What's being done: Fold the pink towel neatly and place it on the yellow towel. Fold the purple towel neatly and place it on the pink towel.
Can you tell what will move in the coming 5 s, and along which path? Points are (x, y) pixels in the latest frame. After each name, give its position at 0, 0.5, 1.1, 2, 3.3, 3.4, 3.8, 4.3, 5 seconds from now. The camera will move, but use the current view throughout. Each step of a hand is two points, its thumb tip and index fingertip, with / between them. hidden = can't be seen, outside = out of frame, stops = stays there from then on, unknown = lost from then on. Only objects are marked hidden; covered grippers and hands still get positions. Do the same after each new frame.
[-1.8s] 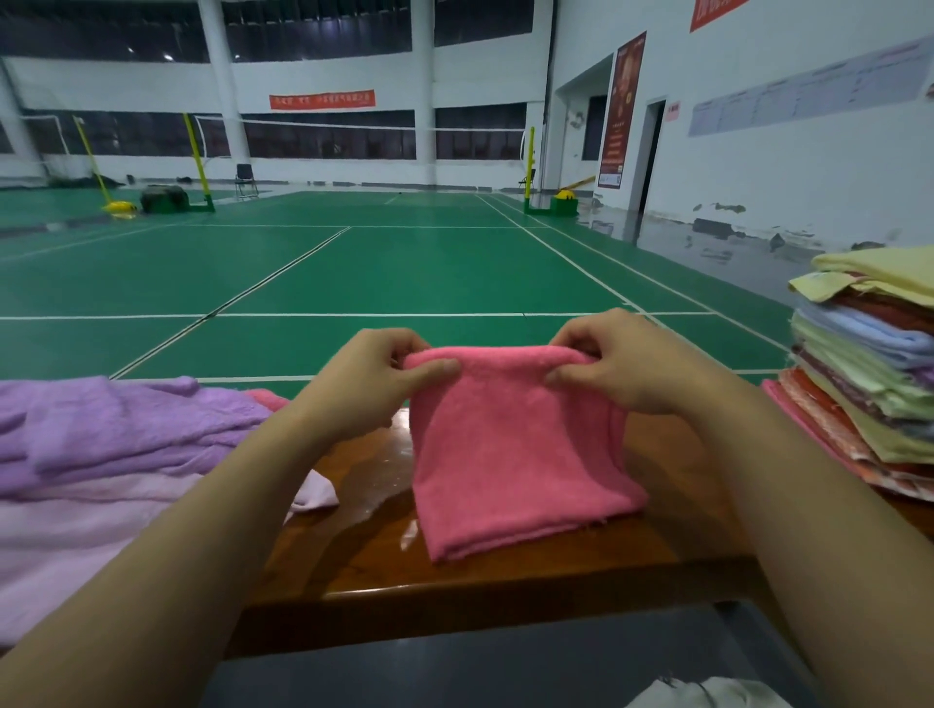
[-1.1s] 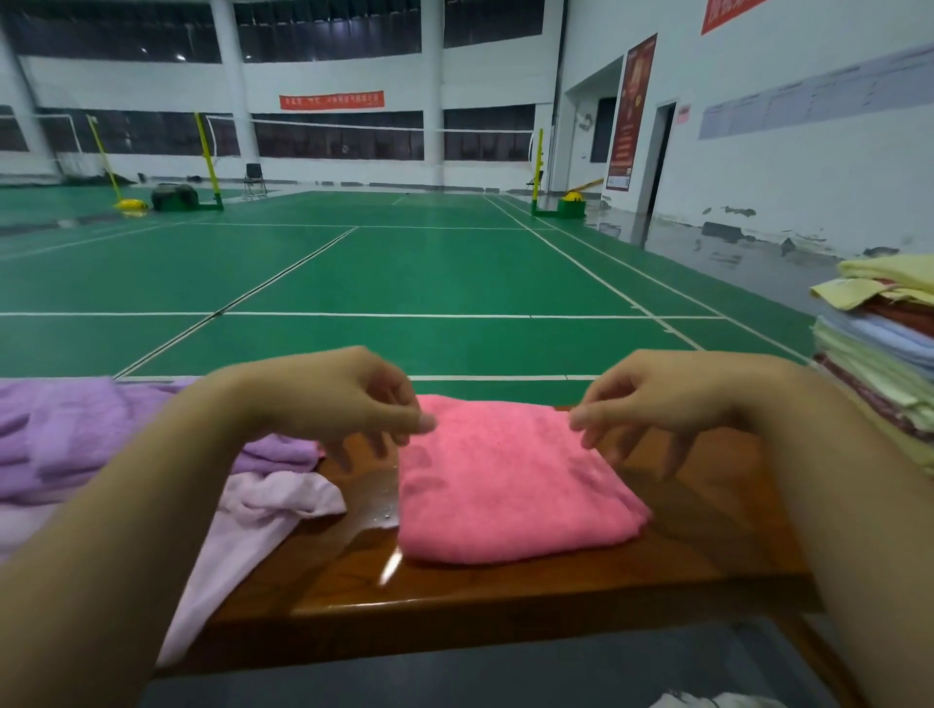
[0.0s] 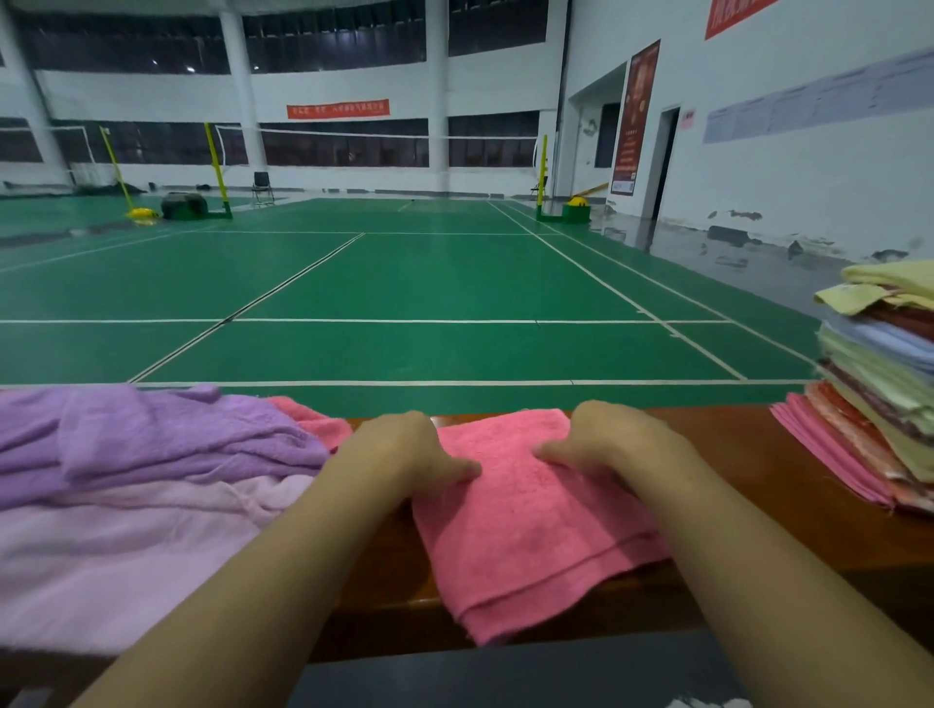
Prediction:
pink towel: (525, 518) (515, 484) (514, 461) outside outside stops
purple towel: (146, 435) (146, 435) (146, 435) (146, 435) (146, 435) (146, 435) (146, 435) (42, 449) (154, 439)
left hand: (481, 459)/(421, 477) (463, 438)/(434, 412) (470, 430)/(468, 375) (817, 199)/(788, 141) (623, 246)/(588, 225) (513, 270)/(486, 246) (97, 348)/(87, 335) (56, 416)/(55, 395) (456, 377)/(430, 356)
right hand: (530, 449)/(579, 455) (549, 429)/(595, 401) (547, 433)/(537, 412) outside (671, 232)/(660, 206) (557, 258)/(552, 234) (208, 368)/(235, 367) (158, 377)/(172, 383) (537, 265)/(522, 281)

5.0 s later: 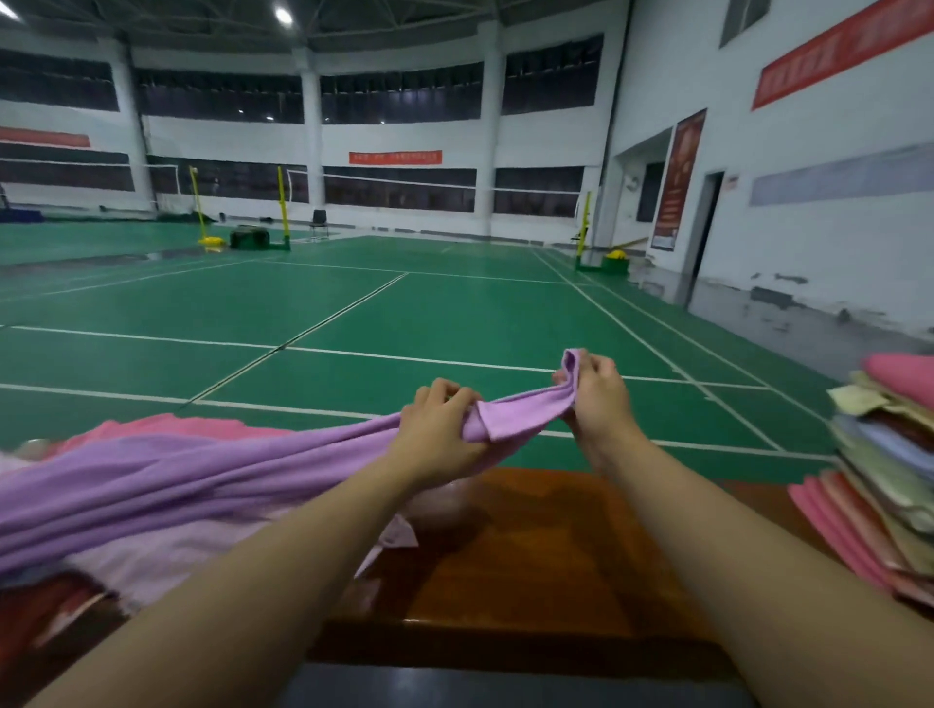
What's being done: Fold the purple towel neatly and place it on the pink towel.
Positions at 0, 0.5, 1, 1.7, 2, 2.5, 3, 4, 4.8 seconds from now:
purple towel: (277, 470) (536, 560) (481, 558) (527, 508) (527, 526) (522, 513) (490, 490) (556, 513) (583, 570)
left hand: (506, 441)/(482, 418) (543, 528)/(520, 514) (513, 514)/(508, 507) (523, 427)/(541, 439) (528, 441)/(544, 437) (525, 471)/(522, 469) (429, 412)/(417, 439) (434, 533)/(388, 535) (556, 549)/(546, 523)
right hand: (577, 351)/(564, 363) (649, 484)/(671, 482) (557, 506)/(566, 515) (580, 420)/(557, 455) (564, 423)/(579, 468) (581, 423)/(608, 433) (661, 413)/(651, 428) (687, 570)/(773, 575) (727, 535)/(753, 524)

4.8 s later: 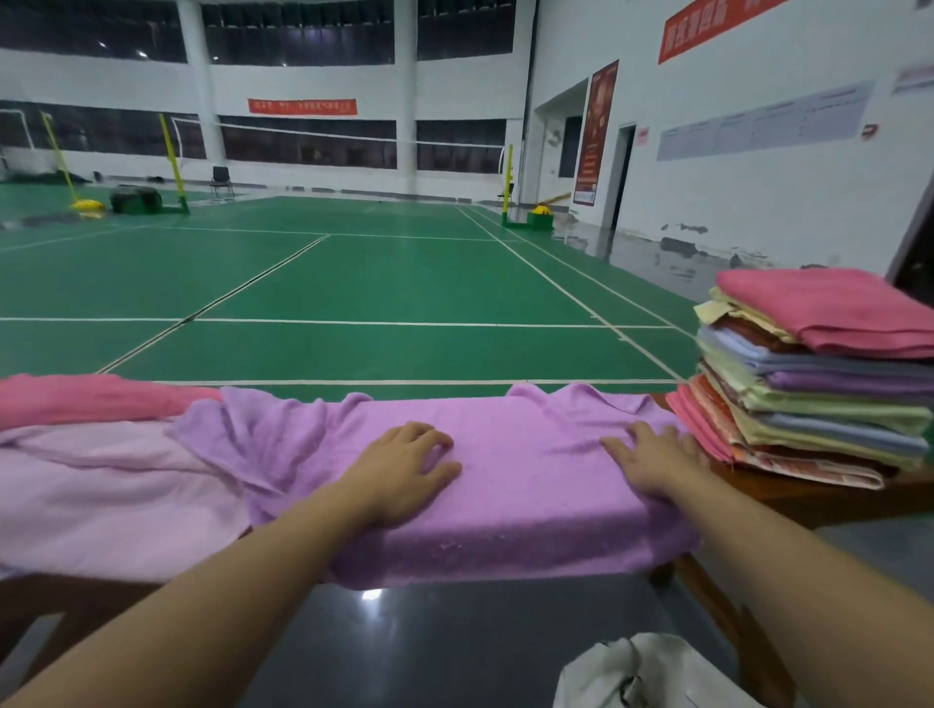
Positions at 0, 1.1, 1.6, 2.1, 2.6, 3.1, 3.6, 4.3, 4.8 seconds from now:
purple towel: (489, 482) (457, 484) (484, 485) (498, 487) (445, 483) (527, 485) (446, 509) (460, 491) (467, 492)
left hand: (458, 461)/(452, 443) (378, 455)/(371, 440) (473, 441)/(467, 426) (499, 458)/(480, 423) (531, 464)/(506, 427) (563, 410)/(561, 402) (360, 404)/(330, 442) (331, 383)/(327, 390) (428, 440)/(421, 426)
right hand: (608, 434)/(632, 425) (532, 404)/(536, 398) (649, 436)/(677, 419) (635, 419)/(642, 419) (617, 368)/(614, 345) (625, 315)/(617, 298) (423, 399)/(423, 412) (466, 412)/(470, 397) (487, 410)/(493, 401)

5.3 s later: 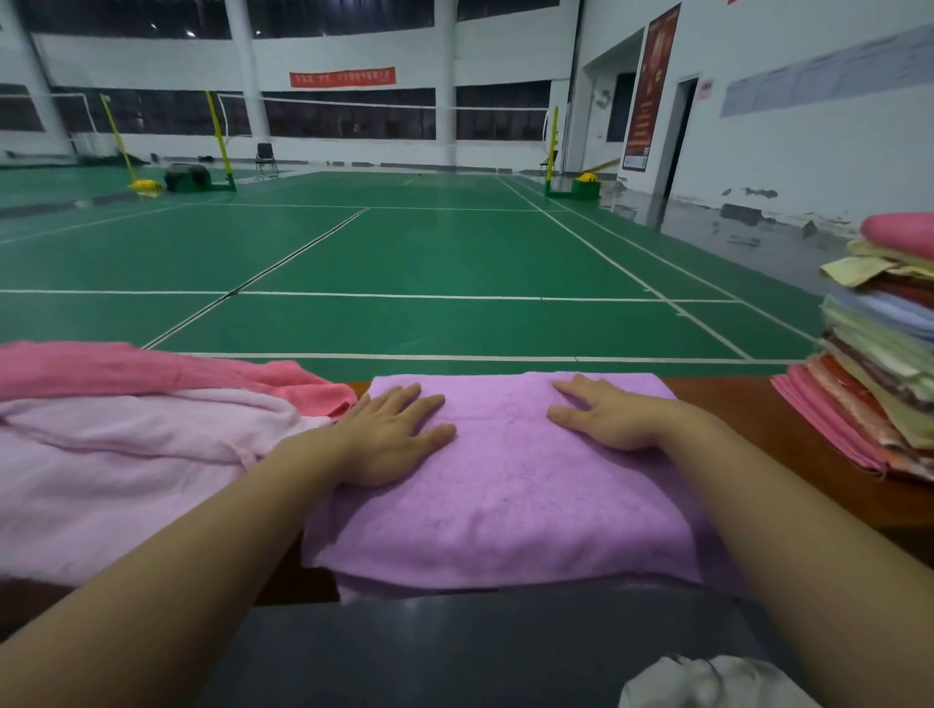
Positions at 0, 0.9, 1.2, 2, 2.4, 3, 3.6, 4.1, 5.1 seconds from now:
purple towel: (518, 489) (529, 482) (521, 475) (512, 309) (525, 441) (550, 448) (526, 495) (529, 493) (513, 458)
left hand: (451, 428)/(442, 394) (409, 432)/(405, 408) (406, 411)/(393, 408) (389, 269)/(379, 268) (421, 386)/(406, 397) (505, 432)/(472, 395) (480, 436)/(467, 393) (474, 441)/(466, 422) (468, 383)/(440, 403)
right hand: (549, 409)/(555, 378) (620, 437)/(615, 418) (623, 425)/(632, 424) (648, 285)/(652, 284) (645, 399)/(659, 418) (581, 432)/(573, 428) (551, 465)/(536, 419) (556, 455)/(561, 432) (565, 372)/(575, 403)

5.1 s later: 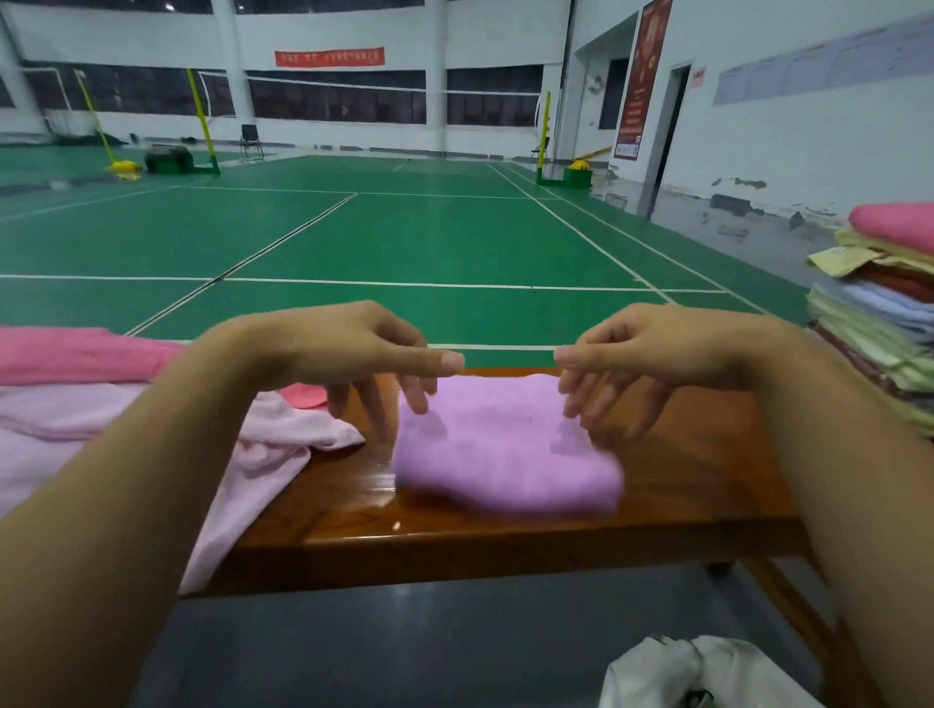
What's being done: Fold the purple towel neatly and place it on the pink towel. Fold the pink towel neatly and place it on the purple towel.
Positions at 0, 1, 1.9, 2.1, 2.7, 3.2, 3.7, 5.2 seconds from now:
purple towel: (504, 445) (512, 436) (756, 417) (756, 415) (768, 390) stops
pink towel: (88, 356) (88, 356) (88, 356) (88, 356) (88, 356) outside outside (519, 366)
left hand: (459, 370)/(430, 391) (466, 419)/(452, 394) (712, 420)/(691, 395) (718, 415)/(694, 391) (407, 354)/(396, 315) (75, 359)/(66, 343) (112, 201)/(111, 226) (429, 340)/(432, 327)
right hand: (556, 359)/(566, 391) (464, 394)/(472, 360) (692, 395)/(698, 383) (694, 392)/(700, 382) (409, 321)/(414, 329) (196, 383)/(214, 359) (239, 294)/(245, 330) (625, 271)/(644, 299)

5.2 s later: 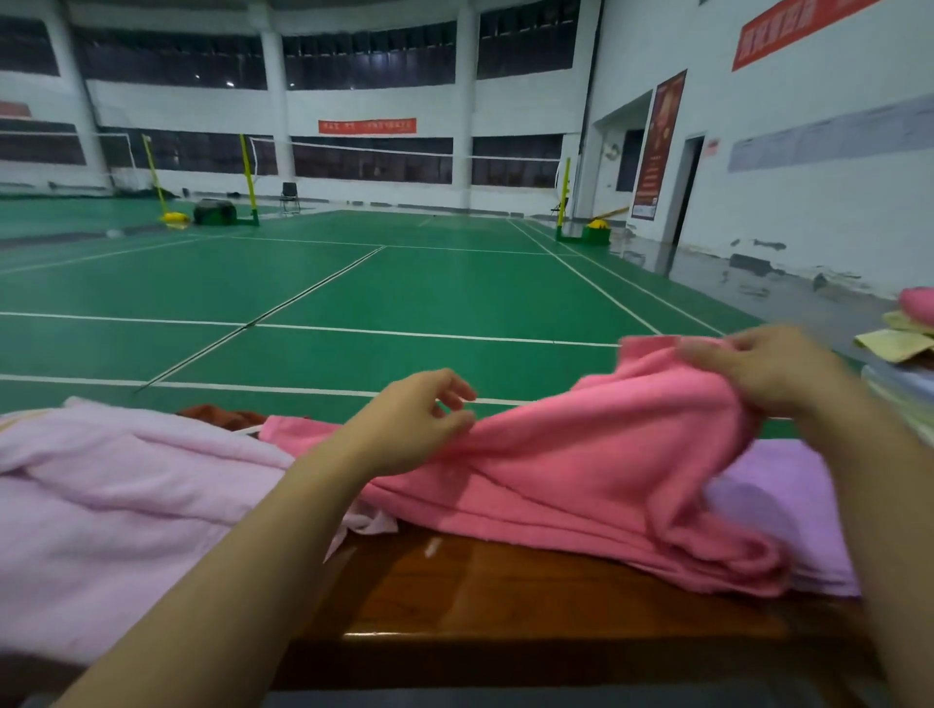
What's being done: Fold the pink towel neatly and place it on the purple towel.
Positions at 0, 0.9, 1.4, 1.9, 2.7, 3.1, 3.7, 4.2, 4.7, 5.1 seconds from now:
pink towel: (584, 467) (557, 527) (567, 521) (552, 518) (599, 526) (627, 500) (592, 516) (577, 528) (557, 526) (507, 562)
left hand: (470, 414)/(473, 399) (440, 529)/(425, 451) (438, 442)/(418, 445) (485, 471)/(470, 449) (447, 479)/(437, 489) (400, 517)/(409, 489) (408, 416)/(363, 459) (378, 473)/(327, 498) (391, 469)/(347, 497) (193, 612)/(131, 576)
right hand: (674, 353)/(694, 381) (632, 482)/(654, 486) (700, 410)/(727, 419) (595, 478)/(593, 464) (469, 520)/(453, 530) (440, 541)/(460, 516) (445, 456)/(450, 483) (441, 490)/(445, 496) (438, 456)/(444, 472) (464, 464)/(472, 471)

